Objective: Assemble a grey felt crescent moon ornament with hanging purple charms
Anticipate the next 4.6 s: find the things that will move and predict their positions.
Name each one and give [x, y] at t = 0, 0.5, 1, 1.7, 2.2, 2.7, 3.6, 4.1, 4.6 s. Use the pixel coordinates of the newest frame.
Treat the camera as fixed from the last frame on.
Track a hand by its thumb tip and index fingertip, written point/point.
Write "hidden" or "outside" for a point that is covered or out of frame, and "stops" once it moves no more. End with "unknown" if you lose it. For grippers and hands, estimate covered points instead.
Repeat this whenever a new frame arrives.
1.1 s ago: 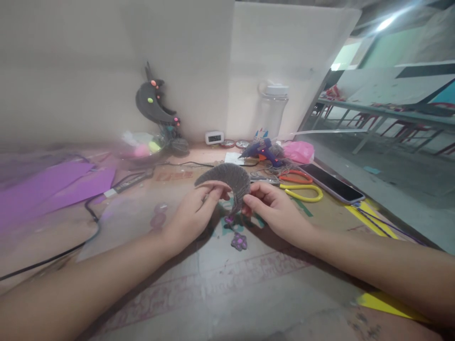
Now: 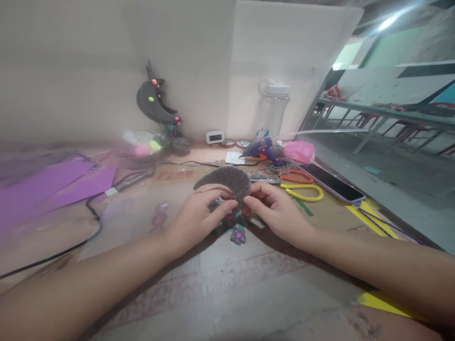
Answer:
grey crescent moon ornament with purple charms: [237, 180] [238, 177] [239, 175] [238, 175] [237, 178] [239, 174] [239, 175] [242, 170] [239, 175]
left hand: [235, 202]/[232, 207] [238, 205]/[235, 211] [226, 192]/[232, 196] [225, 193]/[231, 194] [228, 194]/[231, 200] [210, 181]/[214, 191] [230, 197]/[235, 200] [220, 184]/[223, 185] [227, 196]/[228, 198]
right hand: [244, 199]/[247, 201] [244, 199]/[248, 200] [244, 197]/[249, 198] [243, 196]/[248, 197] [242, 197]/[246, 200] [244, 195]/[250, 197] [243, 197]/[248, 198] [247, 191]/[251, 195] [243, 191]/[246, 196]

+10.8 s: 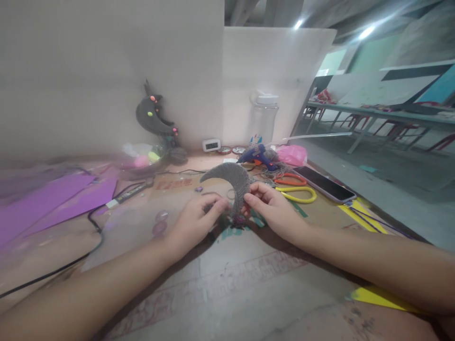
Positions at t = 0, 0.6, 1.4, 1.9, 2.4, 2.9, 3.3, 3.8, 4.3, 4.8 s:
grey crescent moon ornament with purple charms: [238, 176] [229, 179] [224, 175] [227, 177] [231, 180] [232, 183] [232, 183] [231, 181] stops
small dark metal thread snips: hidden hidden [251, 187] [248, 200] [247, 201] [248, 204] [248, 204] [247, 204] [247, 205] [252, 200]
left hand: [227, 200]/[229, 213] [229, 206]/[229, 213] [226, 204]/[224, 210] [228, 207]/[227, 213] [230, 211]/[228, 218] [232, 216]/[229, 221] [232, 215]/[230, 220] [232, 213]/[229, 217] [230, 213]/[228, 219] [229, 209]/[227, 216]
right hand: [242, 195]/[248, 198] [246, 187]/[246, 191] [259, 187]/[249, 183] [252, 206]/[244, 197] [252, 203]/[244, 196] [251, 204]/[245, 201] [252, 206]/[242, 201] [250, 206]/[244, 199] [249, 207]/[243, 199] [252, 200]/[247, 197]

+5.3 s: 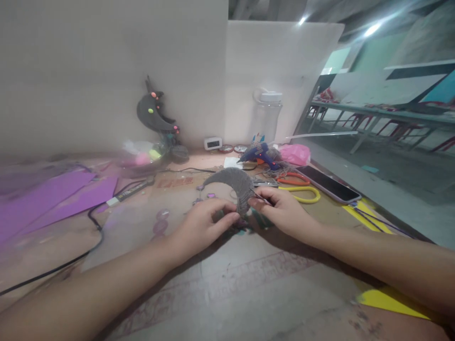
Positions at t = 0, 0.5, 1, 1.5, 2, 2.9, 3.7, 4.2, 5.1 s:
grey crescent moon ornament with purple charms: [240, 182] [235, 189] [235, 189] [253, 154] [255, 145] [158, 162] [175, 163] [190, 159] [204, 176]
small dark metal thread snips: [263, 199] [258, 205] [259, 204] [276, 175] [281, 168] [241, 165] [235, 182] [248, 152] [236, 160]
left hand: [236, 215]/[237, 219] [236, 207]/[232, 219] [234, 206]/[231, 219] [229, 213]/[241, 205] [217, 177]/[220, 168] [163, 126]/[175, 139] [181, 145]/[181, 168] [198, 163]/[193, 178] [208, 179]/[210, 194]
right hand: [248, 200]/[256, 210] [244, 207]/[254, 217] [244, 207]/[255, 218] [258, 175]/[272, 189] [259, 167]/[273, 181] [232, 168]/[224, 167] [223, 187]/[224, 195] [239, 164]/[229, 151] [237, 161]/[222, 155]

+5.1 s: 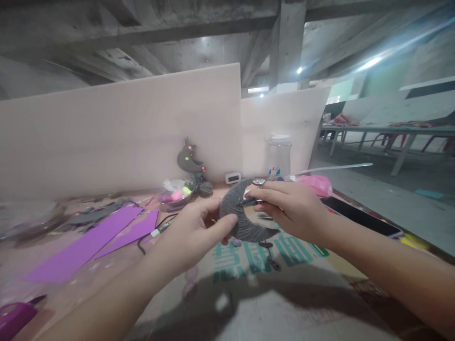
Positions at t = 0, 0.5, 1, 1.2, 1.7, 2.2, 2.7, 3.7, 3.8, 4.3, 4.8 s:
grey crescent moon ornament with purple charms: [234, 214] [231, 210] [230, 211] [231, 212] [241, 222] [239, 227] [233, 239] [244, 217] [244, 217] [245, 213] [247, 212]
small dark metal thread snips: [256, 201] [255, 204] [254, 204] [255, 204] [276, 188] [274, 195] [269, 211] [276, 183] [276, 182] [280, 178] [284, 174]
left hand: [237, 217]/[239, 228] [235, 212]/[235, 224] [235, 214]/[236, 224] [234, 214]/[235, 225] [244, 226]/[243, 229] [227, 202]/[238, 222] [229, 205]/[232, 226] [238, 232]/[233, 244] [235, 237]/[230, 243] [236, 215]/[240, 223] [246, 226]/[246, 237]
right hand: [257, 202]/[245, 196] [259, 207]/[248, 199] [256, 206]/[244, 198] [257, 205]/[246, 201] [257, 189]/[262, 199] [255, 198]/[263, 208] [251, 213]/[254, 220] [258, 185]/[267, 197] [258, 185]/[267, 196] [260, 181]/[267, 194] [265, 175]/[270, 189]

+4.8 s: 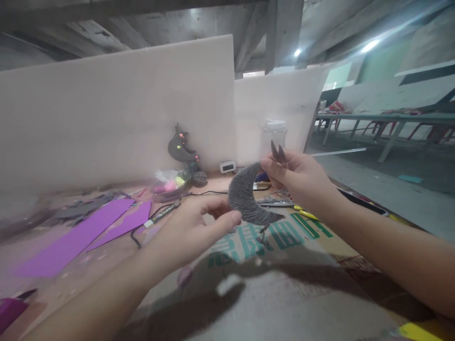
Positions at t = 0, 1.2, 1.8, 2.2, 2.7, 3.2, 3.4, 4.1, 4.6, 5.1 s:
grey crescent moon ornament with purple charms: [241, 198] [228, 186] [228, 187] [228, 186] [229, 191] [230, 191] [230, 191] [233, 193] stops
small dark metal thread snips: [280, 157] [257, 195] [257, 196] [256, 198] [255, 200] stops
left hand: [240, 212]/[240, 223] [231, 204]/[230, 219] [231, 207]/[228, 220] [232, 206]/[230, 220] [232, 208]/[231, 220] [234, 213]/[228, 219] [233, 213]/[230, 217] [233, 214]/[228, 222] [234, 216]/[232, 225] [234, 218]/[232, 226]
right hand: [260, 159]/[265, 174] [257, 192]/[242, 188] [258, 191]/[243, 190] [256, 194]/[242, 188] [258, 194]/[243, 194] [257, 197]/[244, 196] [257, 197]/[246, 197] [259, 197]/[246, 193] [259, 199]/[248, 198] [258, 198]/[248, 198]

